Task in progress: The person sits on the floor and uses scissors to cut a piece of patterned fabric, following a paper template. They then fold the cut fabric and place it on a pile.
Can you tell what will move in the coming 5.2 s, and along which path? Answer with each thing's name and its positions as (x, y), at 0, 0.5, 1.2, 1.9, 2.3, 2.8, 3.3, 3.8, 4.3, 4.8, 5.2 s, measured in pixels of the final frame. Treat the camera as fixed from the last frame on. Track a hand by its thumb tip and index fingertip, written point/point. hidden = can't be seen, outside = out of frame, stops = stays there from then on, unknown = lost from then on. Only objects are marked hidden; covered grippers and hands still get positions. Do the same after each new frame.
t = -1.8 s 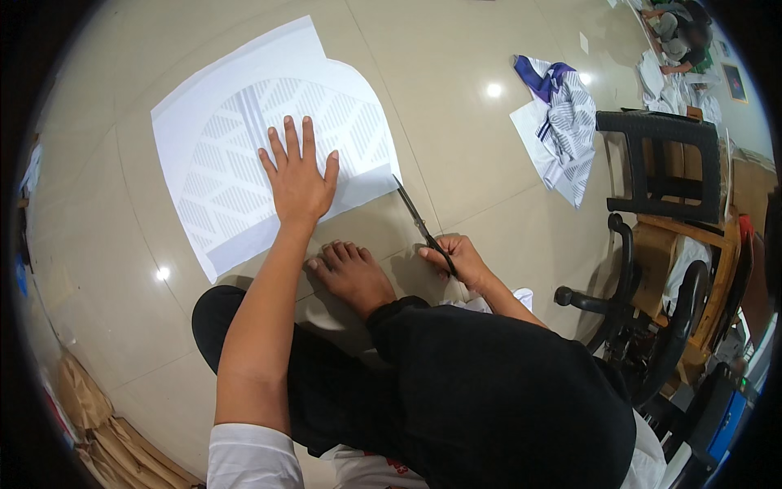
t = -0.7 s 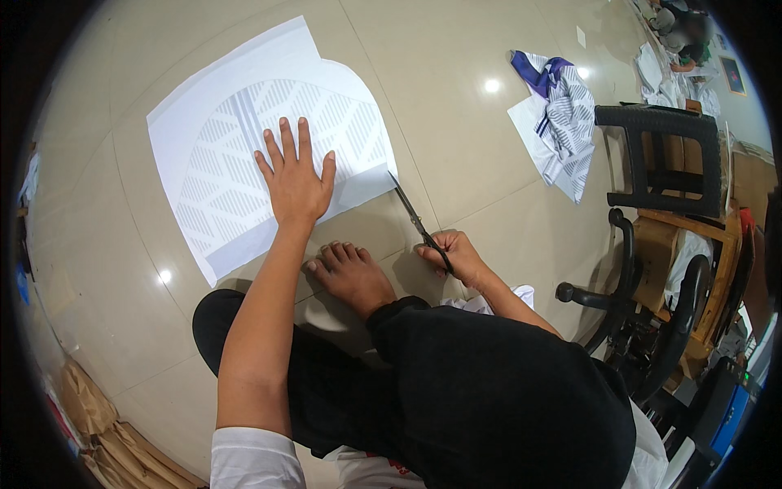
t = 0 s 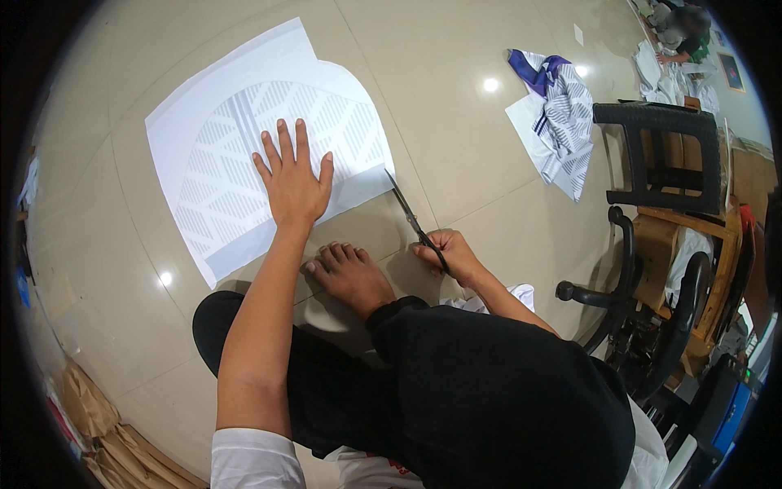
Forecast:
black-handled scissors: (414, 221) (412, 222) (406, 218) (400, 220) (399, 222) (395, 209) (395, 209) (394, 200) (391, 192) (392, 192) (390, 184)
right hand: (414, 248)/(431, 260) (414, 249)/(428, 261) (402, 247)/(416, 260) (393, 250)/(402, 262) (391, 251)/(399, 263) (386, 236)/(394, 251) (386, 238)/(395, 252) (384, 227)/(393, 242) (383, 220)/(391, 232) (383, 219)/(392, 232) (381, 209)/(392, 224)

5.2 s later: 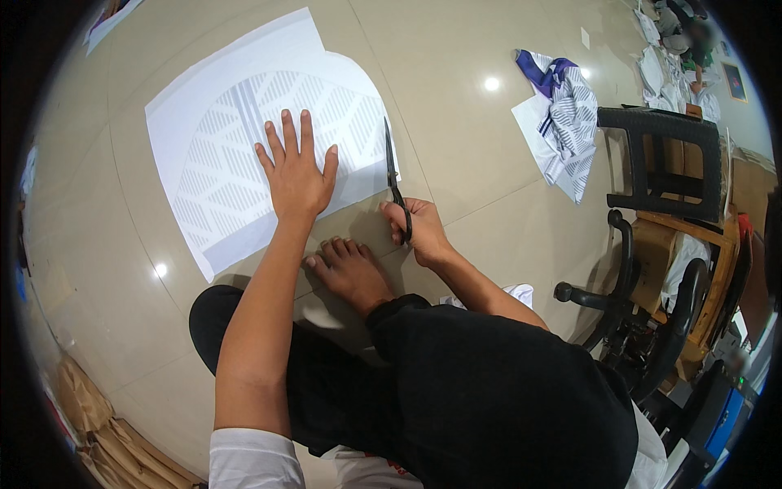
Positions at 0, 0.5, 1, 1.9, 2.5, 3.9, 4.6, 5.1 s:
black-handled scissors: (392, 180) (393, 173) (392, 169) (390, 159) (391, 156) (457, 213) (440, 216) (415, 204)
white fabric piece with grey pattern: (269, 143) (269, 143) (269, 143) (269, 143) (269, 143) (256, 135) (250, 128) (249, 117)
right hand: (383, 205)/(393, 220) (384, 199)/(393, 213) (383, 196)/(393, 209) (380, 184)/(387, 195) (380, 181)/(388, 192) (450, 240)/(458, 251) (440, 244)/(452, 252) (420, 233)/(442, 237)

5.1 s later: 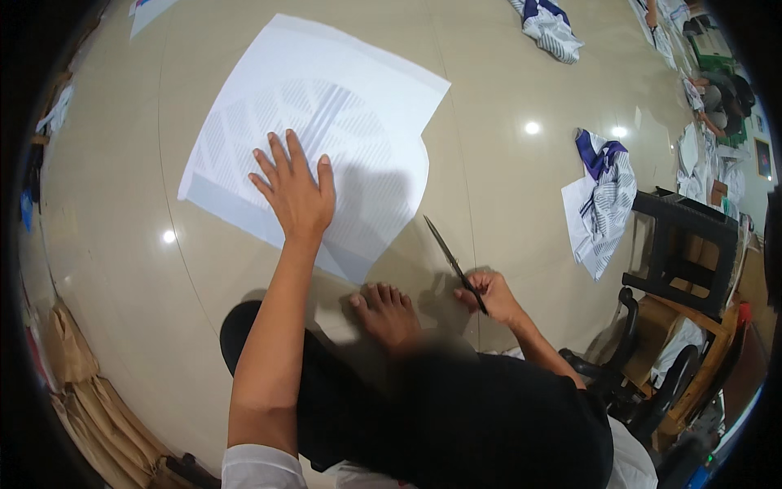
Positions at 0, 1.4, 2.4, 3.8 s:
black-handled scissors: (456, 265) (446, 254) (443, 255) (438, 248)
white fabric piece with grey pattern: (315, 141) (326, 160) stops
left hand: (323, 160)/(287, 135) (316, 182)/(277, 159) unknown
right hand: (455, 292)/(473, 300) (446, 280)/(461, 291) (442, 282)/(454, 294) (435, 275)/(449, 288)

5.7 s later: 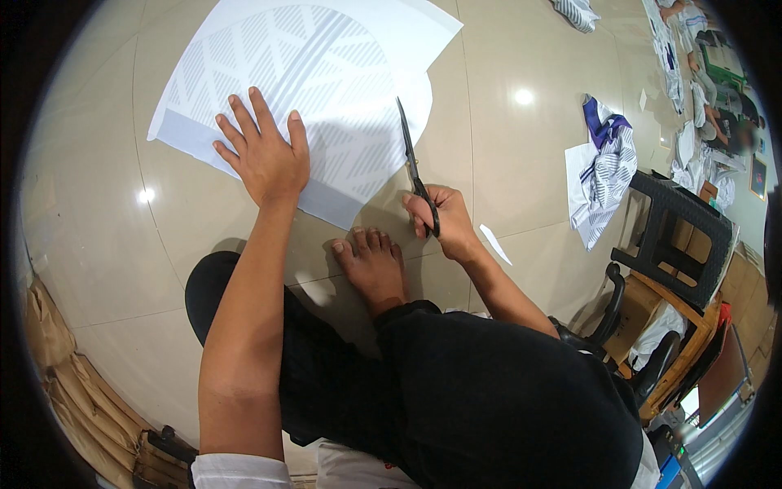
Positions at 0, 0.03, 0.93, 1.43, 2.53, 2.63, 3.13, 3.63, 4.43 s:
black-handled scissors: (413, 167) (413, 168) (409, 158) (408, 148) (408, 121) (407, 121) (407, 124) (407, 111) (406, 103)
right hand: (405, 196)/(417, 216) (405, 197)/(417, 216) (401, 187)/(408, 203) (398, 176)/(408, 192) (399, 148)/(410, 165) (399, 149)/(412, 165) (399, 152)/(410, 166) (399, 140)/(410, 153) (402, 132)/(414, 146)

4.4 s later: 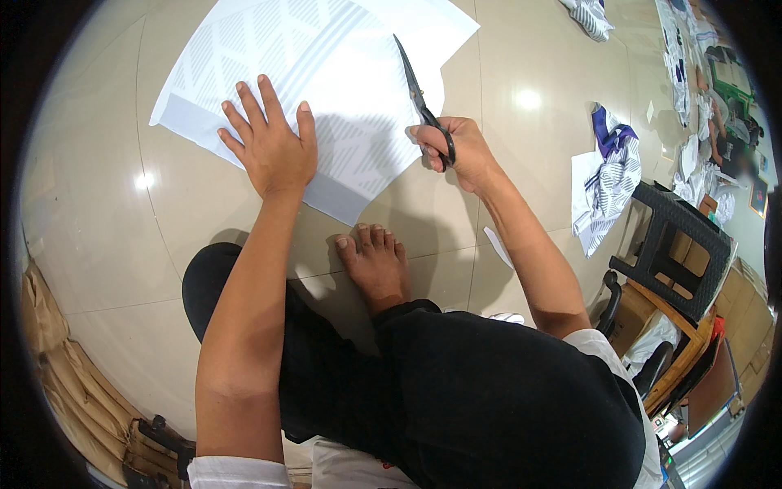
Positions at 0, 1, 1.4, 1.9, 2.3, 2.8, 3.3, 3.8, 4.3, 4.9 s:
black-handled scissors: (419, 100) (421, 79) (420, 75) (423, 70) (422, 65) (418, 54) (421, 51) (418, 44) (411, 34) (407, 26)
right hand: (413, 129)/(425, 144) (417, 106)/(436, 119) (418, 103)/(439, 114) (424, 97)/(441, 109) (425, 94)/(444, 105) (424, 79)/(444, 91) (428, 77)/(448, 88) (428, 71)/(451, 79) (423, 57)/(440, 66) (423, 53)/(451, 56)

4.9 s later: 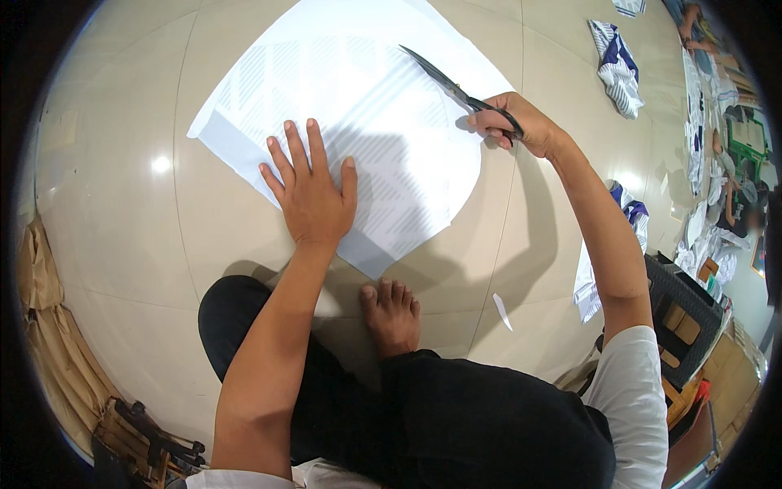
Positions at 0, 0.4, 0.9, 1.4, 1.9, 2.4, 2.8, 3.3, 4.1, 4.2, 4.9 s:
black-handled scissors: (459, 93) (456, 89) (452, 81) (449, 78) (441, 71) (435, 61) (436, 63) (429, 56) (417, 49) (418, 48) (403, 40)
right hand: (469, 124)/(495, 131) (467, 120)/(489, 128) (464, 108)/(482, 118) (463, 109)/(481, 113) (459, 98)/(475, 103) (453, 86)/(477, 92) (457, 88)/(472, 91) (449, 80)/(468, 84) (441, 70)/(460, 72) (440, 70)/(459, 71) (429, 61)/(449, 61)

